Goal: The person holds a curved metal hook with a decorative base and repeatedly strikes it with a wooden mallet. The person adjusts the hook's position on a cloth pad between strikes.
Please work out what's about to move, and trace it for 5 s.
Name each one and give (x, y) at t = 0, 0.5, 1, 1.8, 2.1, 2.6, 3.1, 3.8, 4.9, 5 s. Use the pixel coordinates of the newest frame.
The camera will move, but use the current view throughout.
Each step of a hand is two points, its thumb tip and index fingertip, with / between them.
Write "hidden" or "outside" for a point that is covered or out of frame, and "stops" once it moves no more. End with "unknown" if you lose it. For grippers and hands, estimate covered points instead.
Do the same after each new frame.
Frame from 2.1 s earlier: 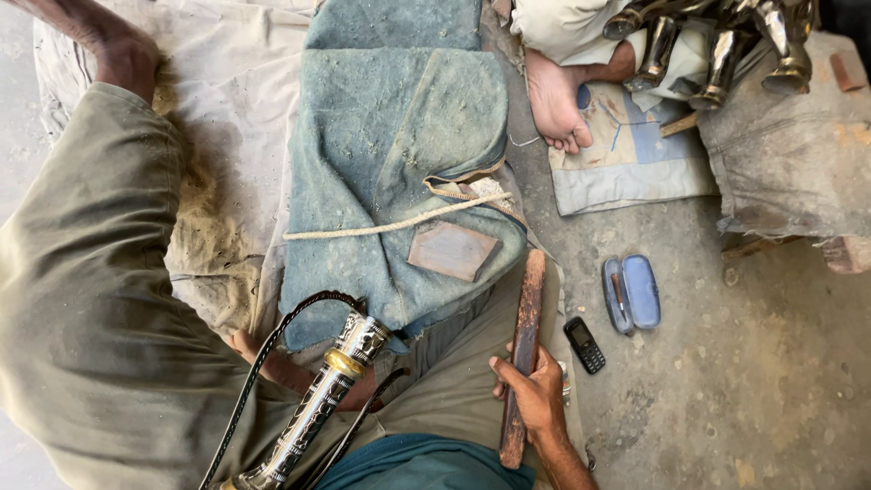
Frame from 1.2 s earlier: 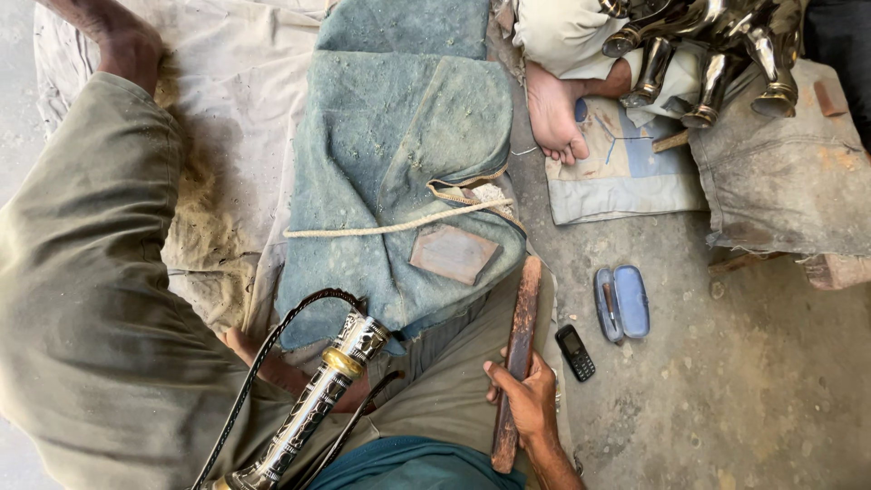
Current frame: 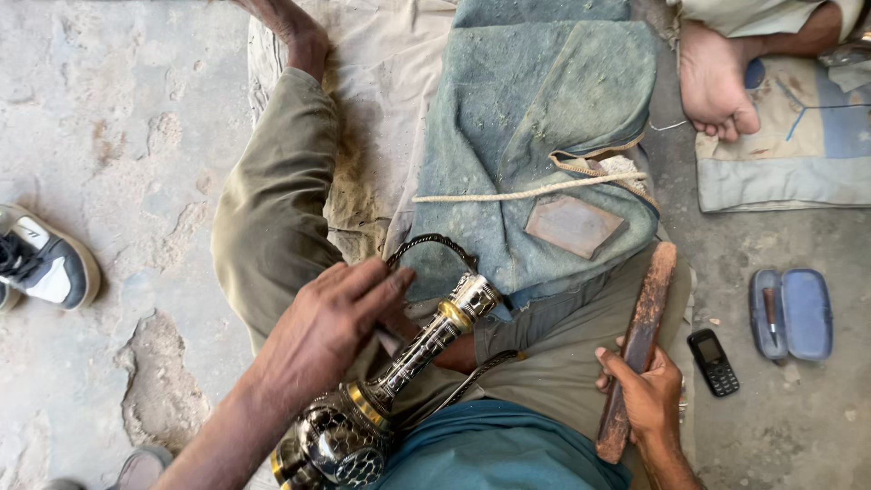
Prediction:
wooden mallet stick: (637, 351) (552, 362) (560, 353) (656, 338) (621, 339) (605, 334) (622, 323) (648, 333) (642, 342) (613, 342)
small metal chisel: (388, 338) (366, 290) (439, 317) (505, 272) (511, 282) (506, 282) (510, 281) (511, 288) stops
left hand: (390, 323)/(410, 262) (356, 297)/(395, 261) (410, 332)/(444, 294) (495, 299)/(515, 267) (496, 306)/(515, 267) (495, 304)/(516, 267) (497, 304)/(519, 268) (491, 309)/(519, 277) (493, 309)/(529, 280) (494, 310)/(529, 279)
right hand: (603, 353)/(617, 345) (550, 403)/(552, 369) (547, 394)/(553, 363) (612, 413)/(625, 378) (636, 398)/(653, 349) (642, 385)/(649, 326) (637, 380)/(654, 323) (626, 391)/(641, 350) (626, 398)/(644, 358) (628, 398)/(646, 357)

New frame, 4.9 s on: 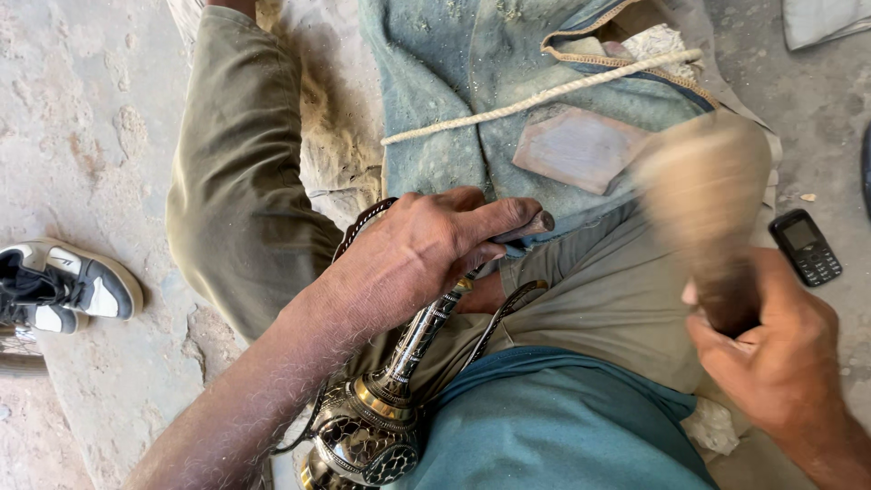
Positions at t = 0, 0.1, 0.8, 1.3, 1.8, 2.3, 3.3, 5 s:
wooden mallet stick: (710, 245) (670, 251) (755, 247) (741, 276) (770, 302) (740, 250) (633, 161) (658, 106)
ornate metal ewer with curved handle and spout: (406, 357) (405, 354) (404, 356) (404, 356) (403, 358) (392, 376) (416, 387) (419, 382)
small metal chisel: (523, 230) (524, 230) (529, 234) (541, 229) (544, 230) (486, 203) (443, 212) (434, 204)
left hand: (499, 254)/(539, 209) (501, 255)/(539, 208) (502, 256)/(544, 210) (514, 276)/(557, 208) (512, 262)/(557, 210) (492, 243)/(487, 187) (477, 228)/(447, 221) (470, 225)/(430, 227)
right hand: (691, 315)/(713, 265) (694, 315)/(716, 263) (691, 305)/(717, 257) (659, 338)/(684, 313) (678, 300)/(711, 292) (662, 294)/(682, 266) (699, 205)/(665, 187) (744, 155)/(696, 145)

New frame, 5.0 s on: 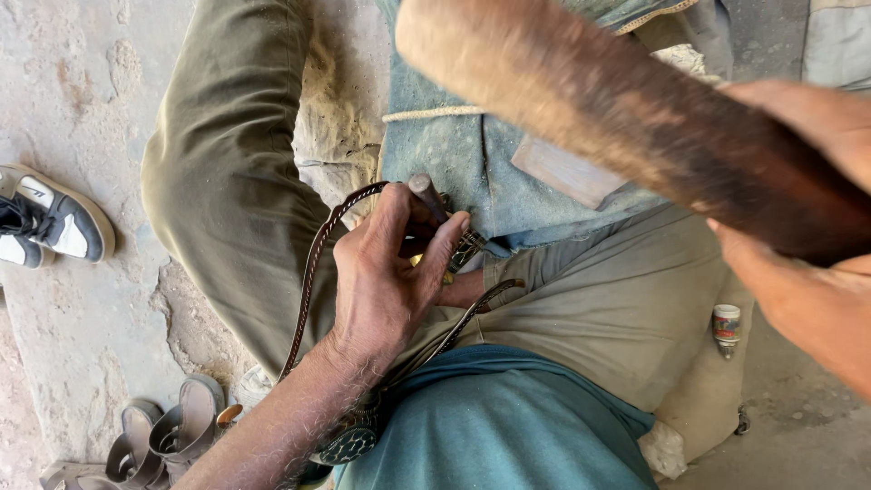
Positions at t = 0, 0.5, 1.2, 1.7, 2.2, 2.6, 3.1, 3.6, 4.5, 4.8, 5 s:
wooden mallet stick: (674, 136) (698, 111) (678, 108) (763, 318) (714, 344) (797, 407) (769, 340) (771, 340) (810, 359) (824, 391) (736, 334)
ornate metal ewer with curved handle and spout: (386, 381) (386, 384) (374, 396) (373, 338) (377, 339) (375, 342) (377, 343) (376, 340) (365, 358) (364, 355) (366, 350)
small metal chisel: (430, 200) (432, 207) (429, 220) (549, 249) (554, 240) (558, 254) (557, 240) (549, 248) (543, 230) stops
left hand: (464, 228)/(423, 223) (467, 229)/(425, 230) (462, 237)/(442, 227) (520, 232)/(558, 243) (514, 254)/(569, 234) (510, 229)/(571, 240) (511, 219)/(538, 234) (520, 227)/(557, 234) (498, 230)/(539, 213) (495, 221)/(536, 205) (499, 219)/(541, 207)
right hand: (751, 200)/(705, 182) (727, 201)/(733, 169) (702, 224)/(716, 186) (645, 374)/(672, 352) (636, 392)/(669, 363) (679, 382)/(698, 363) (647, 374)/(669, 359) (645, 377)/(670, 354) (676, 386)/(714, 364) (694, 389)/(716, 389) (686, 391)/(714, 362)

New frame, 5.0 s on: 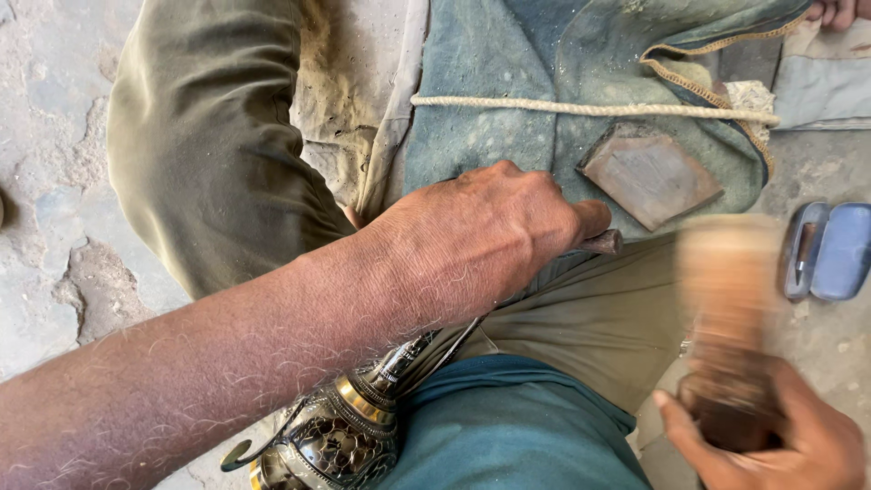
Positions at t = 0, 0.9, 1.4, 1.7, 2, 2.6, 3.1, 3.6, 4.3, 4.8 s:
wooden mallet stick: (729, 347) (774, 373) (683, 376) (674, 376) (743, 405) (697, 387) (776, 443) (701, 400) (659, 378) (660, 383)
small metal chisel: (599, 244) (628, 259) (611, 278) (608, 298) (613, 291) (606, 294) (605, 300) (600, 304) (595, 306) (595, 309)
left hand: (555, 230)/(593, 220) (596, 235)/(657, 233) (595, 245)/(620, 247) (599, 269)/(619, 289) (587, 263)/(635, 284) (589, 267)/(628, 287) (589, 280)/(625, 293) (594, 279)/(632, 303) (576, 283)/(616, 306) (586, 293)/(621, 307)
right hand: (681, 397)/(709, 372) (687, 387)/(729, 359) (622, 398)/(648, 389) (624, 396)/(651, 389) (634, 394)/(659, 392) (634, 388)/(654, 393) (658, 395)/(676, 398) (637, 387)/(659, 397) (633, 395)/(663, 410) (638, 394)/(666, 404)

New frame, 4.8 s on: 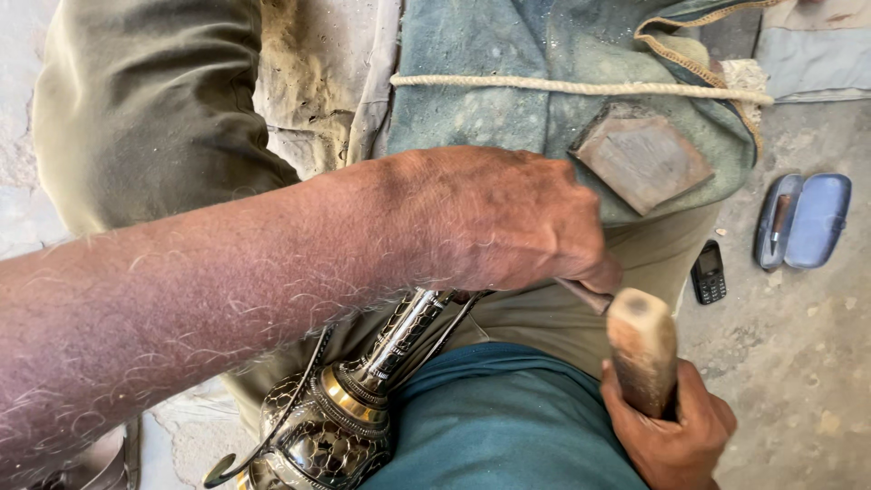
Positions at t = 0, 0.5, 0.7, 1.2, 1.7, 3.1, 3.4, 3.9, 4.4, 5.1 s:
wooden mallet stick: (644, 361) (643, 362) (756, 408) (759, 416) (674, 375) (676, 327) (741, 363) (748, 367) (682, 297) hidden
ornate metal ewer with curved handle and spout: (385, 357) (386, 356) (384, 357) (387, 355) (389, 355) (383, 355) (383, 355) (381, 351) (425, 319) (315, 302)
small metal chisel: (584, 293) (583, 293) (588, 292) (586, 291) (585, 291) (593, 256) (592, 264) (580, 262) (520, 470) (327, 288)
left hand: (575, 278)/(609, 290) (576, 277)/(610, 295) (577, 276)/(608, 292) (580, 271)/(612, 294) (584, 281)/(620, 297) (583, 222)/(616, 247) (572, 241)/(607, 258) (560, 227)/(582, 250) (483, 450)/(508, 393) (350, 284)/(323, 259)
right hand: (623, 372)/(650, 380) (616, 375)/(640, 380) (633, 378)/(650, 394) (633, 373)/(650, 385) (616, 373)/(645, 374) (612, 362)/(637, 344) (622, 354)/(649, 343) (625, 349)/(651, 341) (646, 311)/(660, 291) (612, 279)/(620, 263)

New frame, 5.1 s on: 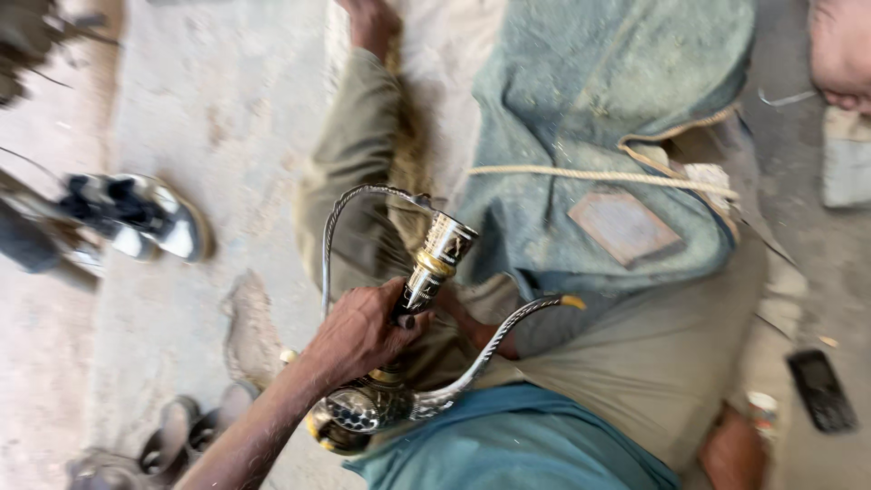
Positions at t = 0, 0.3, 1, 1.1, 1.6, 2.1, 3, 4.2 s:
wooden mallet stick: hidden hidden hidden hidden hidden hidden (687, 389) (772, 371)
ornate metal ewer with curved handle and spout: (397, 333) (388, 337) (419, 373) (417, 383) (448, 377) (431, 375) (450, 373) (455, 372)
small metal chisel: (407, 321) (367, 303) (408, 333) (407, 339) (439, 333) (435, 322) (510, 249) (557, 258)
left hand: (423, 320)/(409, 301) (415, 311)/(406, 320) (445, 345)/(471, 352) (446, 352)/(471, 364) (470, 341)/(481, 366) (461, 337)/(448, 304) (510, 273)/(520, 257) (539, 284)/(563, 246)
right hand: (706, 394)/(717, 377) (723, 355)/(738, 349) (590, 412)/(602, 355) (633, 474)/(617, 424) (564, 423)/(560, 378) (631, 403)/(639, 365) (681, 404)/(705, 382) (725, 436)/(754, 383)

